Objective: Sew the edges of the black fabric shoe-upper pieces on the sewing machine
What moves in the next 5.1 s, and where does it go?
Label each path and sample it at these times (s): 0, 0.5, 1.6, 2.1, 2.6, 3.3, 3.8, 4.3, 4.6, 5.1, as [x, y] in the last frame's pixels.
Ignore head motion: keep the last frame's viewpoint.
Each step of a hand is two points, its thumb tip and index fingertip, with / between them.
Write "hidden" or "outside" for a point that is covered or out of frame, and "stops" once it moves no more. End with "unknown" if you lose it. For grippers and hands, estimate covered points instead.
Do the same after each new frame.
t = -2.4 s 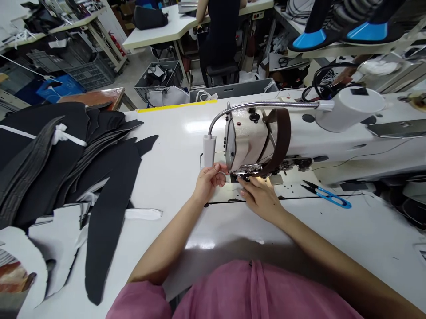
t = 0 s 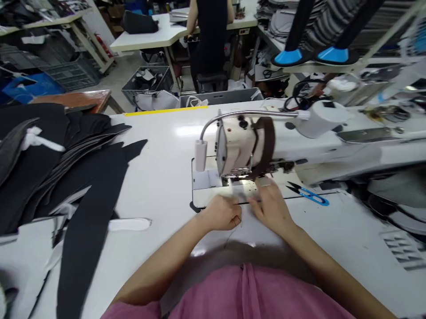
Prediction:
black fabric panel with orange piping: hidden hidden hidden outside hidden [152, 262] [143, 255] [187, 274] [188, 279] [192, 276]
curved black fabric piece with pale backing: [92, 217] [92, 217] [92, 217] [92, 217] [92, 217] [92, 217] [93, 216] [149, 217] [159, 220] [168, 215]
thin dark sewing thread: [232, 232] [238, 226] [244, 231] [244, 231] [244, 231] [244, 231] [244, 231] hidden hidden hidden
left hand: [236, 217]/[234, 219] [248, 211]/[243, 216] [258, 229]/[277, 227] unknown
right hand: [252, 199]/[250, 184] [290, 201]/[278, 188] outside outside unknown

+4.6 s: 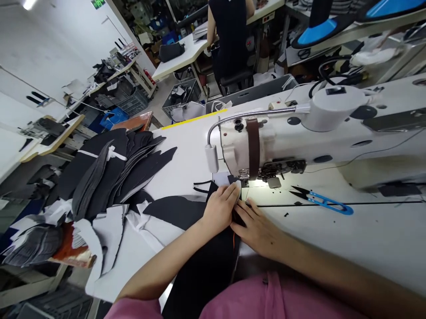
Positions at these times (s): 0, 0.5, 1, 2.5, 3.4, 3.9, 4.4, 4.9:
black fabric panel with orange piping: [205, 266] [208, 264] [211, 268] [213, 251] [211, 243] [214, 202] [214, 188] [212, 182]
curved black fabric piece with pale backing: [180, 211] [185, 208] [188, 208] [200, 201] [203, 213] [207, 202] [209, 186] [206, 177]
left hand: [232, 204]/[240, 189] [239, 198]/[245, 185] [243, 196]/[247, 185] [248, 199]/[244, 195] [245, 200]/[244, 195] [245, 202]/[246, 192] [239, 205]/[246, 189] [242, 193]/[243, 193]
right hand: [238, 228]/[230, 222] [244, 228]/[233, 218] [246, 227]/[236, 218] [250, 221]/[242, 215] [248, 218]/[243, 209] [253, 223]/[246, 224] [247, 235]/[244, 220] [242, 232]/[245, 203]

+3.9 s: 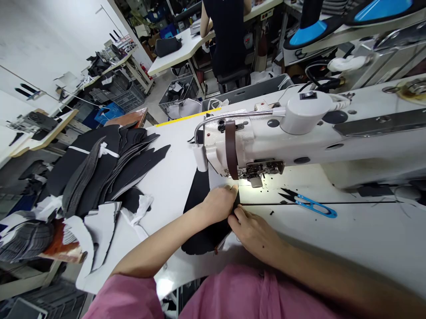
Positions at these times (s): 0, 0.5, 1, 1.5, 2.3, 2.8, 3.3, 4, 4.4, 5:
black fabric panel with orange piping: [203, 199] [204, 186] [202, 180] [198, 171] [191, 165] [193, 161] [169, 160] [187, 205] [198, 192] [216, 195]
curved black fabric piece with pale backing: [196, 199] [199, 184] [197, 175] hidden hidden hidden hidden [155, 230] [170, 208] [192, 188]
small light grey fabric piece: [102, 226] [102, 226] [102, 226] [102, 226] [102, 226] [102, 226] [85, 233] [121, 206] [188, 188] [204, 175]
left hand: [233, 199]/[235, 190] [228, 203]/[235, 187] [231, 191]/[233, 191] [225, 183]/[232, 185] [228, 175]/[226, 179] [225, 182]/[226, 183] [95, 244]/[79, 239] [131, 208]/[141, 196] [215, 197]/[208, 193] unknown
right hand: [239, 220]/[233, 221] [234, 232]/[232, 217] [230, 229]/[233, 201] [233, 239]/[223, 213] [214, 220]/[214, 190] [218, 215]/[214, 193] [175, 166]/[174, 144] [199, 185]/[187, 184] [222, 214]/[219, 217] [239, 198]/[233, 194]

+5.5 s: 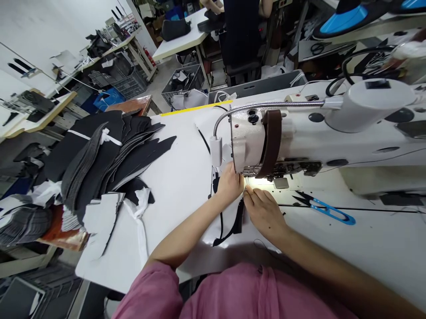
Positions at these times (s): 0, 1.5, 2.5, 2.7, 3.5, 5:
black fabric panel with orange piping: [225, 191] [226, 197] [225, 180] [225, 179] [224, 168] [204, 148]
curved black fabric piece with pale backing: [200, 182] [203, 180] hidden hidden hidden [187, 171]
left hand: [238, 174]/[243, 167] [244, 208]/[253, 200] [238, 189]/[247, 186] [238, 187]/[246, 187] [232, 178]/[234, 176] [243, 194]/[245, 185]
right hand: [251, 198]/[245, 193] [254, 218]/[245, 206] [247, 205]/[241, 192] [247, 205]/[242, 193] [272, 192]/[267, 187] [250, 203]/[243, 200]

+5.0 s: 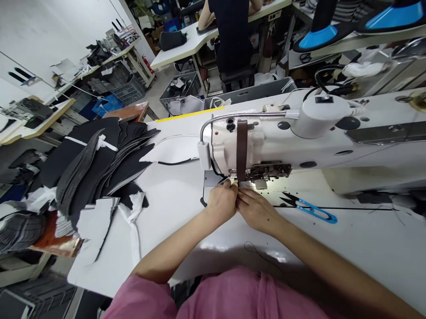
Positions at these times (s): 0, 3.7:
black fabric panel with orange piping: [196, 152] [168, 216]
curved black fabric piece with pale backing: [180, 175] [191, 238]
left hand: [232, 196]/[235, 188] [43, 151]/[31, 140]
right hand: [239, 205]/[232, 202] [223, 218]/[215, 209]

